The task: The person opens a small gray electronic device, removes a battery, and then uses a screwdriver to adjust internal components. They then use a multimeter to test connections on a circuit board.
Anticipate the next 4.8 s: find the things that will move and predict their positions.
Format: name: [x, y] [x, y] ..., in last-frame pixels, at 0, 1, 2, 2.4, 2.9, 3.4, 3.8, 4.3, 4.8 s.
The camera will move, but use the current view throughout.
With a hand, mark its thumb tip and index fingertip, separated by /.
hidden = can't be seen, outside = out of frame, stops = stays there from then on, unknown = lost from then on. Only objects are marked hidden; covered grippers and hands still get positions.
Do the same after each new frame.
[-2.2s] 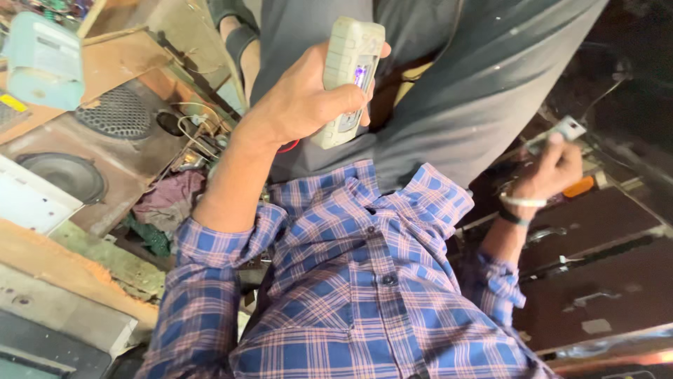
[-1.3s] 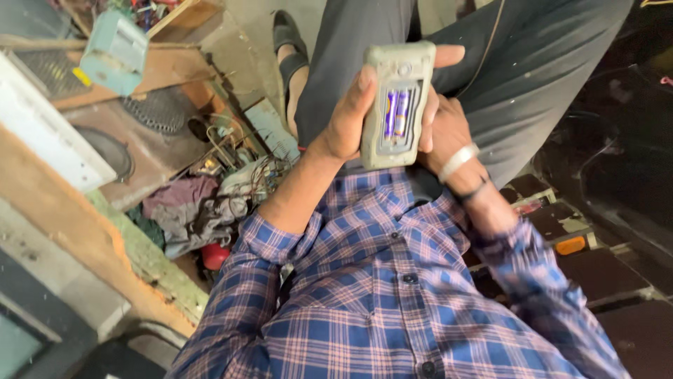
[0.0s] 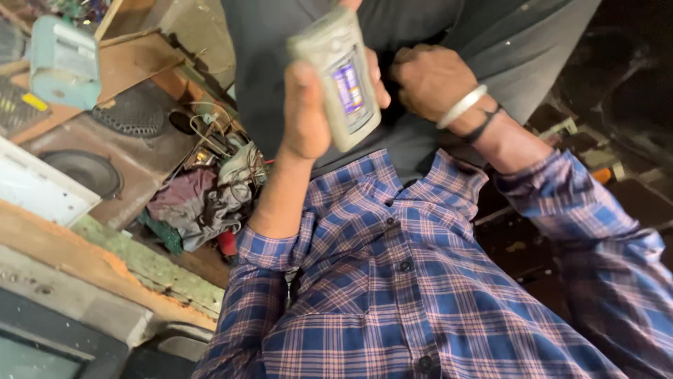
gray multimeter: [339, 80] [320, 78] [348, 85] [348, 25] [386, 39] [396, 88] [402, 93] [391, 86] [397, 96]
gray slotted kickstand: hidden [455, 40] [417, 59] [424, 72] [452, 47] [459, 124] [467, 121] [507, 96] [450, 127]
purple battery: [343, 89] [315, 90] [351, 99] [365, 101] [381, 103] [397, 105] [416, 110] hidden hidden
purple battery: [353, 86] [328, 87] [359, 85] [373, 89] [390, 93] [405, 96] [409, 94] [399, 92] [407, 98]
left hand: [312, 81]/[352, 3] [247, 52]/[357, 1] [305, 75]/[370, 14] [383, 47]/outside [429, 88]/outside [383, 137]/[415, 37] [393, 142]/[418, 22] [369, 128]/[419, 50] [385, 132]/[410, 56]
right hand: [407, 84]/[405, 77] [460, 41]/[445, 35] [363, 93]/[367, 40] [393, 82]/[383, 51] [416, 50]/[401, 36] [398, 121]/[416, 75] [410, 107]/[442, 95] [460, 97]/[453, 93] [416, 137]/[428, 97]

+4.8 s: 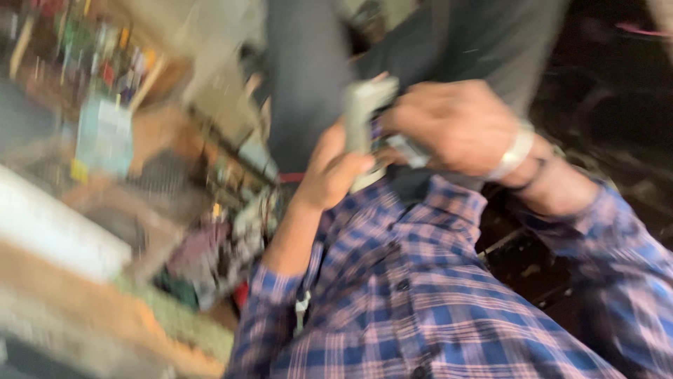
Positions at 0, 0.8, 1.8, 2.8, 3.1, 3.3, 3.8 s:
gray multimeter: [367, 132] [353, 125] [406, 106] [425, 79] [422, 83] [416, 77] [512, 101]
gray slotted kickstand: [407, 151] [434, 156] hidden [455, 77] [454, 78] [449, 72] [536, 98]
brown wooden drawer: hidden outside outside outside [652, 373] outside outside
left hand: [362, 161]/[373, 98] [344, 126]/[360, 111] [404, 114]/[435, 81] [426, 86]/[444, 72] [427, 86]/[449, 71] [419, 84]/[436, 65] [516, 110]/[522, 91]
right hand: [382, 162]/[384, 130] [423, 155]/[415, 138] outside [574, 273]/[582, 284] [577, 260]/[575, 261] [581, 259]/[576, 256] [619, 272]/[641, 274]

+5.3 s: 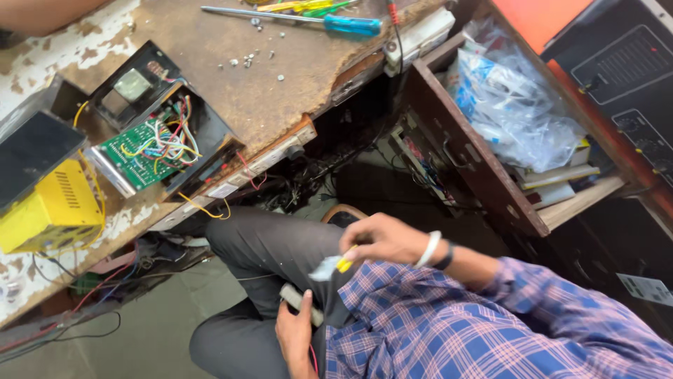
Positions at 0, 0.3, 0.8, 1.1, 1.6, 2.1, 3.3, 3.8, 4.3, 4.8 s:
gray multimeter: [301, 304] [295, 325] [307, 339] [309, 310] [309, 301] [310, 301] [297, 316] [256, 339] [233, 357] [255, 348]
gray slotted kickstand: hidden hidden hidden hidden [292, 272] [294, 270] [281, 285] [246, 320] [206, 359] [215, 350]
yellow battery: [343, 263] [300, 318] [287, 320] [296, 298] [301, 284] [310, 284] [289, 261] [279, 300] [255, 308] [252, 357]
yellow battery: [346, 267] [304, 322] [287, 326] [303, 299] [301, 280] [310, 281] [293, 261] [293, 294] [270, 301] [267, 307]
clear plastic battery wrapper: [325, 270] [283, 329] [257, 314] [247, 310] [271, 332] hidden [264, 308] [196, 360] [195, 371] outside
left hand: [307, 293]/[290, 296] [298, 321]/[285, 305] [297, 328]/[287, 316] [310, 301]/[301, 295] [297, 292]/[297, 281] [307, 291]/[303, 279] [302, 306]/[294, 293] [224, 366]/[238, 327] [236, 352]/[218, 351] [222, 378]/[230, 329]
right hand: [348, 258]/[347, 257] [299, 312]/[298, 309] [287, 316]/[284, 310] [294, 299]/[280, 292] [303, 293]/[290, 303] [310, 290]/[305, 288] [288, 251]/[286, 252] [262, 291]/[279, 299] [237, 303]/[254, 296] [269, 361]/[253, 354]

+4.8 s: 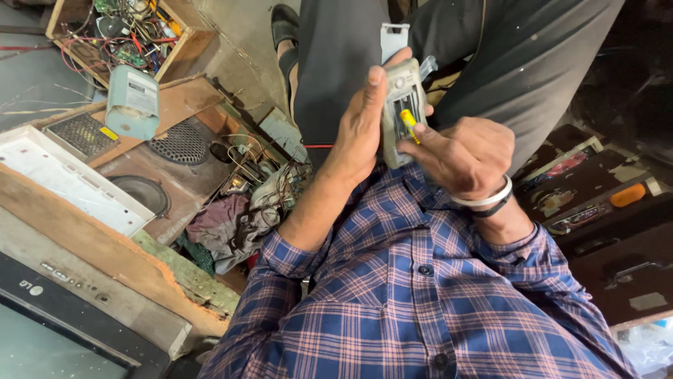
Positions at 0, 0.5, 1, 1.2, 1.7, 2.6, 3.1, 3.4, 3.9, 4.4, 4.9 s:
gray multimeter: [403, 113] [401, 118] [398, 110] [389, 106] [396, 115] [356, 95] [329, 87] [327, 83] [353, 78] [363, 82] [371, 130]
gray slotted kickstand: [394, 41] [397, 42] [385, 32] [368, 30] [379, 37] [359, 18] [312, 12] [309, 14] [347, 4] outside [422, 64]
gray battery cover: hidden hidden hidden hidden hidden hidden hidden hidden hidden [437, 81] [461, 60]
yellow battery: [410, 124] [406, 126] [400, 113] [393, 109] [398, 113] [356, 95] [333, 89] [332, 89] [359, 86] [368, 90] [370, 140]
yellow battery: [479, 136] [469, 132] [459, 128] [459, 117] [404, 127] [348, 98] [324, 93] [324, 92] [349, 88] [358, 94] [361, 137]
clear plastic battery wrapper: [426, 68] [431, 84] [431, 84] [431, 84] [431, 84] [431, 84] [431, 84] hidden hidden hidden hidden
left hand: [370, 74]/[411, 53] [371, 77]/[410, 58] [370, 76]/[398, 51] [376, 77]/[379, 42] [380, 85]/[391, 51] [328, 51]/[364, 31] [312, 57]/[327, 23] [312, 59]/[329, 23] [333, 48]/[363, 13] [314, 46]/[365, 3] [335, 70]/[408, 96]
right hand: [402, 148]/[421, 129] [406, 158]/[407, 130] [458, 99]/[460, 98] [471, 121]/[461, 99] [413, 126]/[415, 106] [445, 129]/[467, 83] [447, 87]/[444, 66] [407, 104]/[407, 90] [408, 106]/[409, 104] [450, 93]/[441, 88] [475, 42]/[455, 43]

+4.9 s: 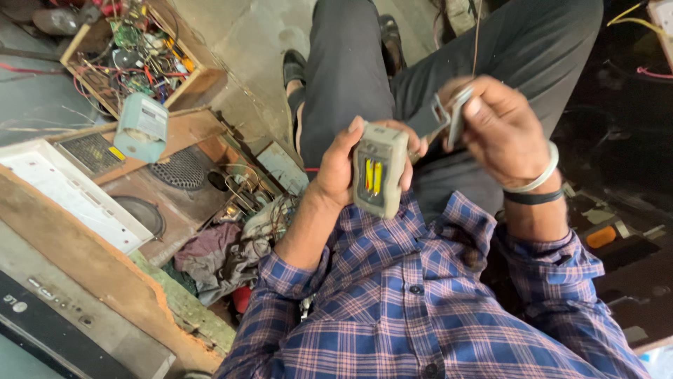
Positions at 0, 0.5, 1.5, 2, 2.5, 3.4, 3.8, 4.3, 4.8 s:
gray multimeter: [379, 169] [369, 180] [365, 183] [369, 181] [379, 190] [388, 194] [388, 153] [391, 144] [376, 134]
gray slotted kickstand: [426, 118] [418, 141] [417, 144] [417, 131] [428, 139] [438, 139] [489, 60] [459, 92] [488, 96]
gray battery cover: [457, 118] [443, 150] [445, 150] [451, 129] [454, 117] [447, 121] [445, 123] [420, 131] [408, 113]
yellow battery: [377, 178] [364, 185] [359, 186] [365, 188] [375, 197] [386, 198] [393, 156] [396, 148] hidden
yellow battery: [369, 175] [360, 182] [355, 183] [359, 185] [367, 194] [378, 194] [386, 158] [390, 151] hidden
left hand: [352, 116]/[413, 143] [348, 119]/[398, 162] [344, 122]/[393, 165] [339, 124]/[400, 159] [355, 136]/[421, 171] [382, 131]/[444, 159] [392, 122]/[408, 107] [420, 148]/[411, 113] [405, 133]/[393, 102]
right hand: [470, 105]/[453, 104] [449, 138]/[429, 105] [454, 138]/[447, 116] [450, 123]/[467, 124] [453, 121]/[471, 124] [440, 139]/[448, 119] [465, 99]/[457, 91] [431, 121]/[436, 111] [487, 98]/[512, 54]

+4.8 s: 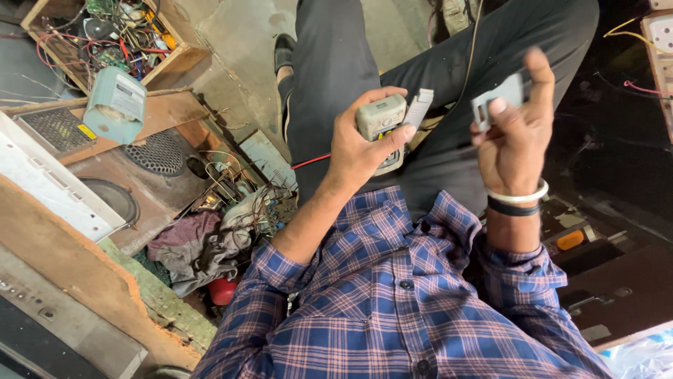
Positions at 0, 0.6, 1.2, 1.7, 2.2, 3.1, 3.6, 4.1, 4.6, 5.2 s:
gray multimeter: [382, 128] [403, 148] [406, 162] [381, 132] [392, 128] [408, 121] [410, 142] [385, 134] [383, 142] [382, 120]
gray slotted kickstand: [498, 101] [452, 120] [456, 138] [432, 136] [418, 156] [426, 131] [414, 103] [372, 86] [369, 103] [405, 98]
gray battery cover: [417, 111] [427, 123] [433, 132] hidden hidden [411, 164] [407, 147] [378, 133] [380, 146] [389, 129]
left hand: [412, 131]/[402, 97] [421, 133]/[412, 114] [423, 144]/[416, 129] [414, 132]/[398, 100] [382, 115]/[400, 70] [410, 144]/[405, 82] [404, 133]/[418, 105] [381, 119]/[398, 97] [381, 129]/[389, 97] [383, 115]/[376, 74]
right hand: [498, 103]/[526, 61] [478, 107]/[476, 112] [477, 120]/[477, 137] [452, 140]/[439, 122] [424, 162]/[411, 149] [448, 123]/[442, 120] [476, 116]/[475, 92] unknown

